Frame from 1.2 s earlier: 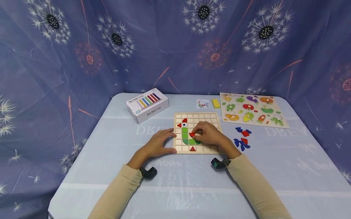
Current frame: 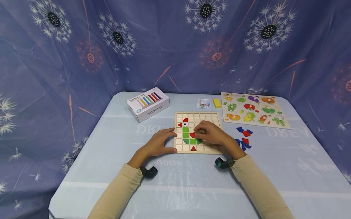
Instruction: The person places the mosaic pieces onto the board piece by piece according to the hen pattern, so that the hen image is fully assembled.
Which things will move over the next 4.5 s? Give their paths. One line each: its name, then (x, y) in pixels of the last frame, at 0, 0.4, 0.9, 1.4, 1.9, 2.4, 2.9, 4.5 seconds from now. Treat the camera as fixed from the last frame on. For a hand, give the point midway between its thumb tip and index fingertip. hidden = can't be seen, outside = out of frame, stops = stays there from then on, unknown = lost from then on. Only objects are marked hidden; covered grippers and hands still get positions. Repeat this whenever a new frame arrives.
red square mosaic piece: (246, 134) (246, 134) (247, 133) (246, 134) (243, 131) (216, 129) (199, 135) (198, 135)
right hand: (196, 134) (226, 133) (249, 134) (250, 136) (245, 133) (218, 131) (201, 136) (201, 135)

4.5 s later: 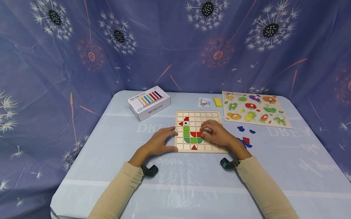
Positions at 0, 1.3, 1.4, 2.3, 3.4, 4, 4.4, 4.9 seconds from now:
red quarter-circle mosaic piece: (246, 140) (246, 139) (248, 137) (247, 137) (217, 130) (206, 133) stops
right hand: (202, 134) (250, 140) (250, 138) (248, 139) (216, 133) (206, 135) stops

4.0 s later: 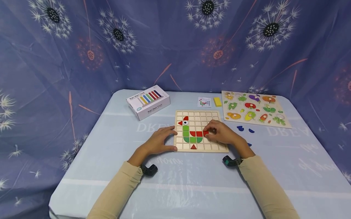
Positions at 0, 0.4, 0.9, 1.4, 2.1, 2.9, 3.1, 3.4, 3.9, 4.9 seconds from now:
blue semicircle mosaic piece: (252, 131) (252, 131) (252, 131) (252, 131) (252, 130) (250, 133) (250, 133) (249, 133) (248, 134) (206, 129)
right hand: (205, 135) (206, 135) (206, 135) (214, 130) (254, 133) (253, 135) (253, 135) (253, 134) (251, 135) (207, 129)

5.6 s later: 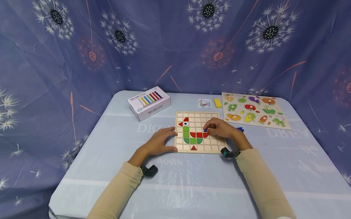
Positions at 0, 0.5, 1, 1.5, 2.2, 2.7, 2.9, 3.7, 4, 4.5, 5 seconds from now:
blue semicircle mosaic piece: (242, 131) (242, 131) (242, 131) (242, 131) (241, 132) (241, 132) (241, 132) (225, 126) (213, 124) stops
right hand: (207, 130) (206, 131) (211, 128) (240, 127) (245, 133) (245, 134) (244, 134) (227, 128) (215, 126) (212, 125) (213, 124)

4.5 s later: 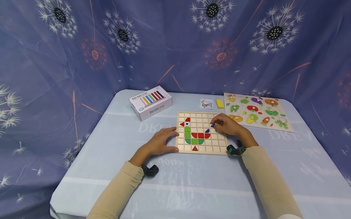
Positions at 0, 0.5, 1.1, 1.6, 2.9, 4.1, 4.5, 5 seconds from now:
blue semicircle mosaic piece: hidden hidden hidden (247, 133) (222, 129) (213, 131) stops
right hand: (214, 125) (215, 125) (232, 129) (249, 136) (224, 132) (214, 131) (214, 127) (227, 131)

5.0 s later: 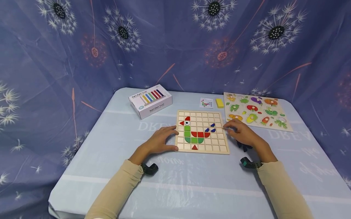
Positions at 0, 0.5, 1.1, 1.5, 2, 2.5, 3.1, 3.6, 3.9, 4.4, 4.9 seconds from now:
blue semicircle mosaic piece: (250, 147) (250, 146) (249, 143) (249, 143) (249, 142) (246, 141) (224, 134) (214, 136) stops
right hand: (227, 130) (247, 142) (251, 144) (251, 145) (252, 145) (249, 143) (226, 137) (215, 138) (216, 138) (216, 138) (222, 136)

